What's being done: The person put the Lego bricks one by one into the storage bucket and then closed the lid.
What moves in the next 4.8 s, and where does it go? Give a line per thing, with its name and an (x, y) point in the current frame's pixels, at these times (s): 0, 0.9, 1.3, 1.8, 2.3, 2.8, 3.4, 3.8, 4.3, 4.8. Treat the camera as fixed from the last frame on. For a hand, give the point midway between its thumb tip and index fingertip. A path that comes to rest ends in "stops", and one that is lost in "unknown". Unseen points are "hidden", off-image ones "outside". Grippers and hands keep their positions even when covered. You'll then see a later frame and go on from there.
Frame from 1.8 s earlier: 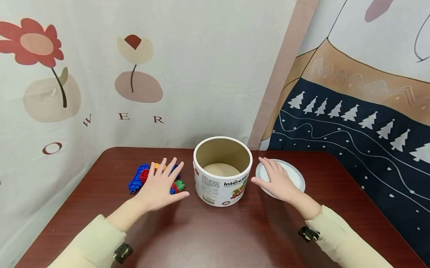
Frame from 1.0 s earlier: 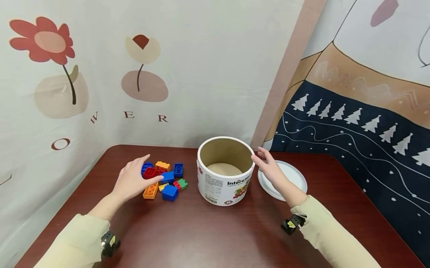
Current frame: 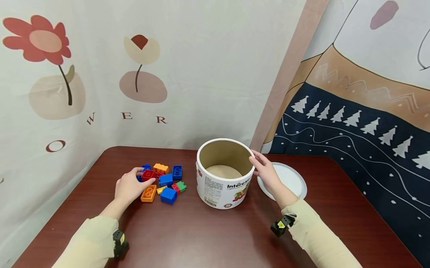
red square brick: (148, 175) (147, 169) (150, 163) (164, 152) (189, 144) (212, 145) (224, 164) (217, 174) stops
long flat blue brick: (144, 169) (144, 169) (144, 169) (144, 169) (144, 169) (144, 169) (144, 169) (144, 169) (144, 169) (145, 179)
left hand: (142, 174) (141, 169) (143, 162) (158, 151) (183, 143) (208, 145) (221, 148) (198, 137) (153, 149) (133, 171)

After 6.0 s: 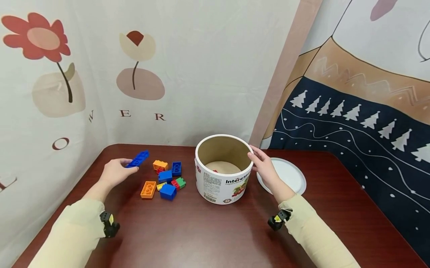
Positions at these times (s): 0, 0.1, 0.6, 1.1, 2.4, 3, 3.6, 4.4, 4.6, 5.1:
long flat blue brick: (138, 160) (139, 158) (149, 145) (171, 139) (217, 140) (227, 152) hidden hidden hidden hidden
left hand: (128, 165) (129, 163) (140, 149) (159, 145) (203, 144) (215, 147) (178, 145) (144, 175) (143, 182) (145, 187)

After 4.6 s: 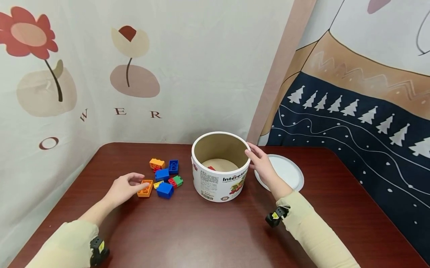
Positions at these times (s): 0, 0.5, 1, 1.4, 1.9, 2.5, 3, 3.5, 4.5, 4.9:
wide orange brick: (145, 188) (146, 188) (144, 187) (141, 180) (140, 172) (151, 148) (169, 138) (193, 137) (218, 146) hidden
left hand: (140, 181) (142, 186) (137, 187) (136, 181) (135, 171) (147, 147) (165, 138) (190, 136) (214, 143) (199, 138)

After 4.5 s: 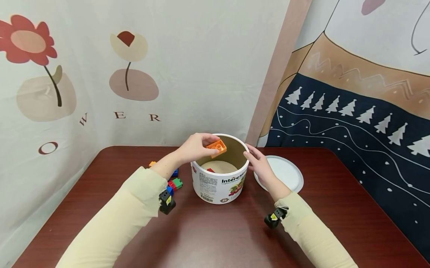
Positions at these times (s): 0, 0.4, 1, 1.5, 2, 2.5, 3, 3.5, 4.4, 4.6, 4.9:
blue brick: (162, 177) (162, 177) (162, 177) (162, 177) (162, 176) (161, 177) (158, 170) (158, 158) (174, 140) (180, 139) (190, 138)
left hand: (212, 145) (198, 140) (166, 152) (158, 167) (156, 176) (155, 178) (152, 170) (152, 158) (167, 139) (173, 137) (183, 137)

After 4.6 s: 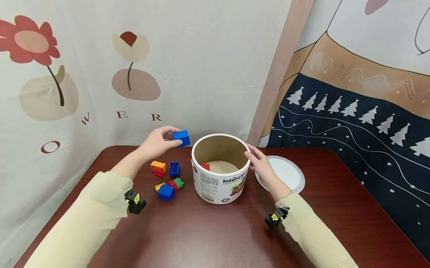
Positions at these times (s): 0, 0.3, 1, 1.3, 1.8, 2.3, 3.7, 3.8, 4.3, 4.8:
blue brick: (181, 138) (191, 138) (212, 142) (216, 156) (226, 166) stops
blue brick: (166, 192) (166, 192) (166, 192) (166, 192) (166, 192) (166, 192) (166, 192) (166, 192) (166, 186) (166, 175)
left hand: (175, 137) (185, 137) (206, 141) (209, 144) (186, 147) (163, 165) (160, 190) (160, 191) (159, 184) (159, 173)

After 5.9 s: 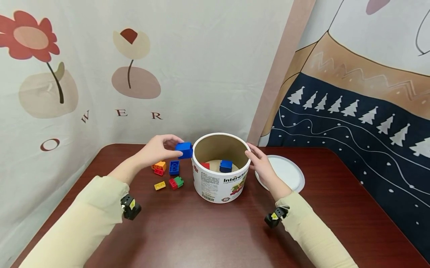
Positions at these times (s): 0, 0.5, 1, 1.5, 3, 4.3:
blue brick: (184, 150) (198, 146) (213, 146) (222, 169) stops
small yellow brick: (160, 185) (160, 185) hidden hidden (161, 184) (159, 167)
left hand: (176, 148) (190, 144) (205, 144) (209, 146) (157, 181) (156, 167)

